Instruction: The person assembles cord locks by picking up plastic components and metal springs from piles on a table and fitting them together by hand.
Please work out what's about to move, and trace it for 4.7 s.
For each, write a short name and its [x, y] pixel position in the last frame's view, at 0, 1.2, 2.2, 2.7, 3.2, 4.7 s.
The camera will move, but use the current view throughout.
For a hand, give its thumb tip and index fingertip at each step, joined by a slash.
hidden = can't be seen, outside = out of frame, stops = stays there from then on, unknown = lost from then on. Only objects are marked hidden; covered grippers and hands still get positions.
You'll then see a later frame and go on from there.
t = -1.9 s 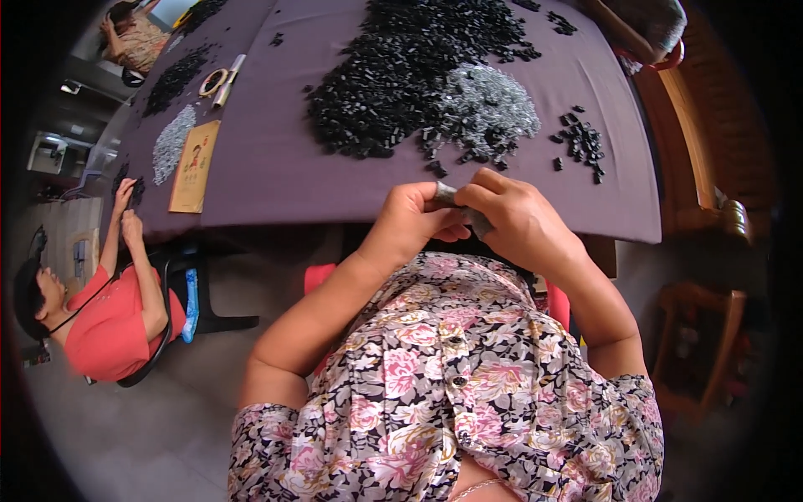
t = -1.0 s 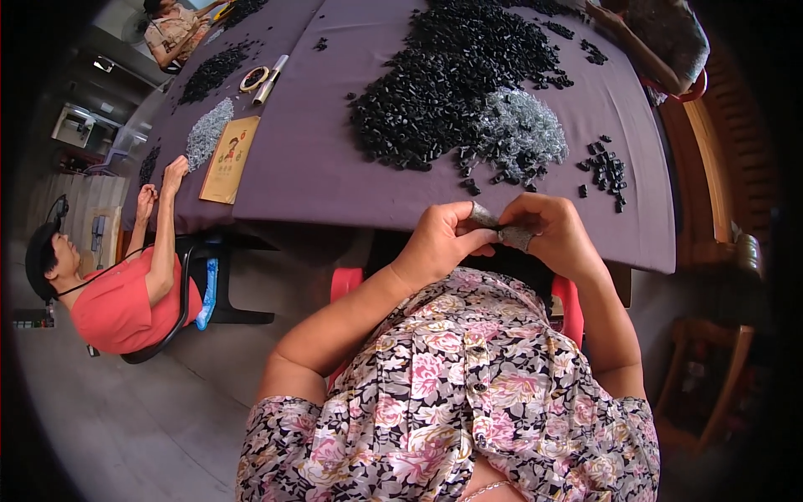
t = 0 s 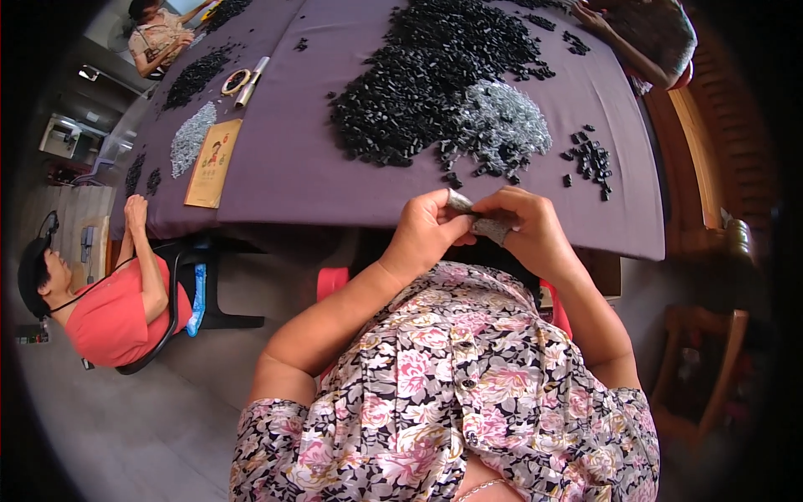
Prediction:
right hand: [482, 229]/[477, 211] [489, 230]/[482, 217] [478, 232]/[475, 218] [486, 236]/[485, 223] [489, 229]/[485, 216] [476, 223]/[463, 186]

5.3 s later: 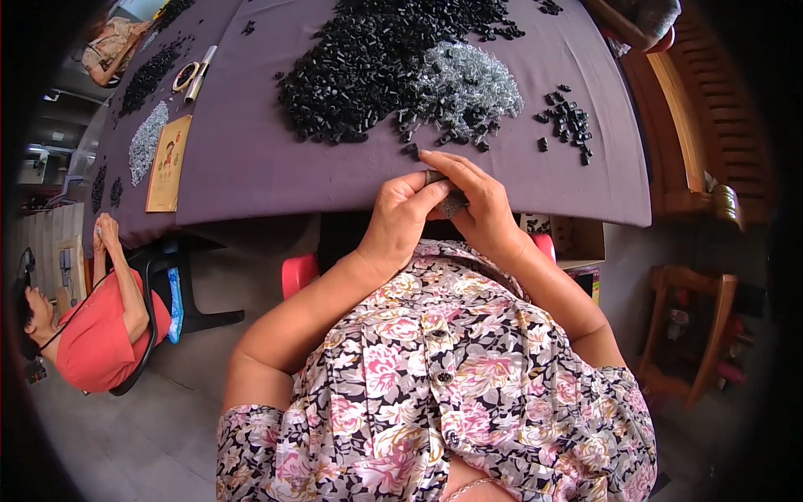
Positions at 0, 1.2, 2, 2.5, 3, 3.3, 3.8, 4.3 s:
black plastic cord lock: hidden hidden hidden hidden [438, 192] [437, 194] [478, 155] hidden
left hand: [445, 184]/[461, 187] [437, 183]/[453, 183] [436, 188]/[453, 199] [446, 203]/[451, 202] [444, 203]/[454, 196] [441, 206]/[450, 198] [434, 189]/[447, 190] [450, 184]/[459, 178]
right hand: [445, 199]/[429, 158] [440, 200]/[426, 160] [448, 205]/[427, 168] [445, 208]/[421, 173] [433, 206]/[419, 169] [430, 211]/[418, 174] [468, 165]/[467, 135] [504, 138]/[519, 97]

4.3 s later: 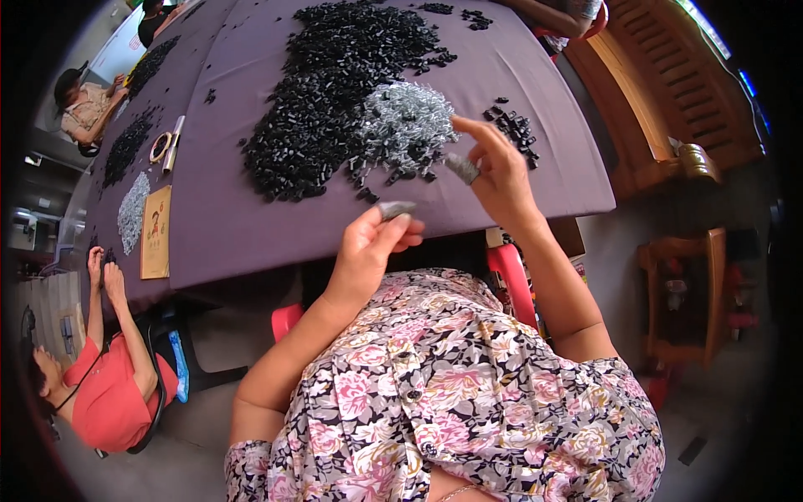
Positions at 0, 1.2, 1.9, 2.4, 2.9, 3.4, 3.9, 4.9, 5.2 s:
left hand: [404, 217]/[414, 210] [344, 212]/[342, 201] [338, 204]/[333, 189] [379, 232]/[381, 221] [325, 194]/[320, 185] [307, 211]/[302, 186] [329, 201]/[321, 194] [332, 198]/[328, 188] [328, 196]/[324, 188]
right hand: [449, 162]/[455, 120] [455, 197]/[434, 173] [443, 204]/[418, 180] [453, 218]/[426, 189] [455, 222]/[430, 192] [456, 213]/[433, 187] [451, 213]/[430, 187] stops

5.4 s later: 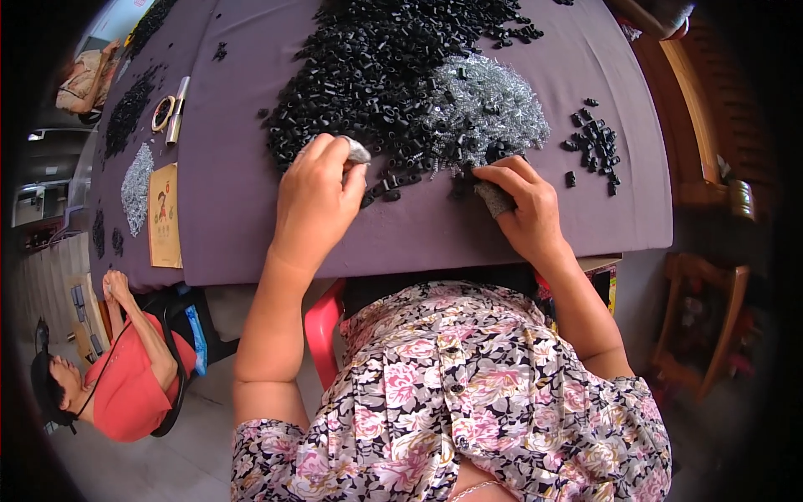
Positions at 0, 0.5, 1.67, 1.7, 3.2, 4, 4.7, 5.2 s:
black plastic cord lock: hidden hidden [397, 215] [396, 216] [423, 222] [428, 222] [426, 228] [427, 236]
left hand: [366, 170]/[360, 165] [370, 188]/[373, 176] [393, 219]/[397, 205] [394, 220]/[399, 206] [419, 230]/[424, 219] [426, 230]/[426, 219] [426, 236]/[429, 224] [423, 244]/[427, 234]
right hand: [496, 195]/[481, 171] [499, 198]/[484, 170] [433, 206]/[429, 191] [434, 205]/[432, 192] [435, 234]/[431, 220] [444, 228]/[442, 215] [448, 235]/[438, 220] [433, 190]/[424, 177]

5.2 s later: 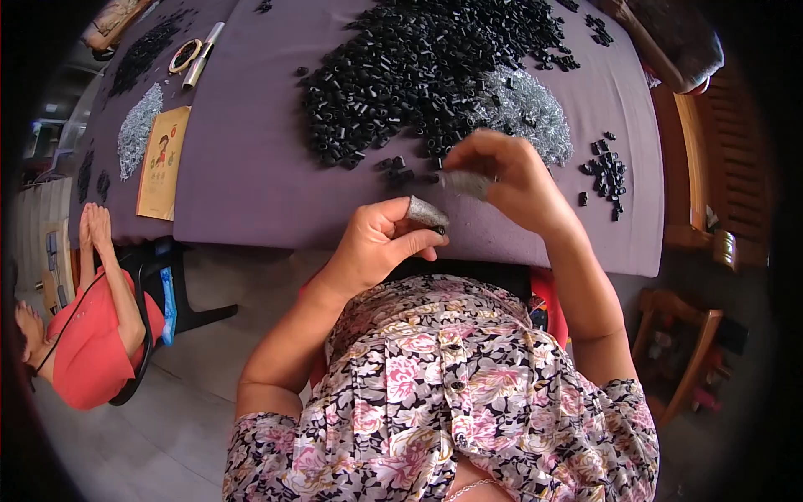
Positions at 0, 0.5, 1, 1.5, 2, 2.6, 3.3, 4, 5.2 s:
black plastic cord lock: [440, 231] [440, 221] [435, 220] [437, 221] [442, 225] [394, 200] [440, 296] [424, 236] [461, 202]
left hand: [436, 238]/[440, 229] [434, 228]/[439, 216] [432, 225]/[437, 213] [434, 227]/[438, 211] [438, 230]/[443, 213] [395, 208]/[401, 195] [434, 306]/[437, 289] [421, 244]/[425, 231] [456, 207]/[457, 199]
right hand: [455, 187]/[448, 172] [437, 153]/[433, 146] [495, 177]/[473, 151] [439, 162]/[429, 152] [458, 195]/[447, 177] [477, 194]/[466, 176] [345, 211]/[336, 205] [420, 180]/[411, 165] [478, 217]/[468, 199]

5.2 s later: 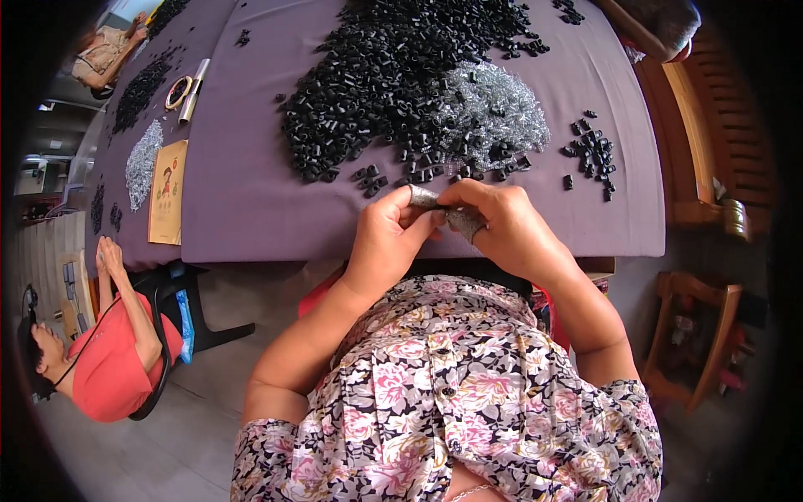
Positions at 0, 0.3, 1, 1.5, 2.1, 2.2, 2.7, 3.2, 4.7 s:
left hand: [440, 214]/[440, 206] [446, 215]/[443, 207] [440, 193]/[449, 186] [458, 190]/[467, 194] [462, 190]/[466, 207] [462, 195]/[464, 212] [452, 198]/[464, 205] [445, 192]/[461, 193] [434, 193]/[450, 188]
right hand: [462, 221]/[449, 205] [471, 218]/[455, 196] [457, 218]/[443, 168] [465, 204]/[442, 163] [469, 207]/[450, 165] [471, 209]/[452, 171] [447, 218]/[444, 178] [451, 210]/[442, 169] [436, 209]/[434, 169]

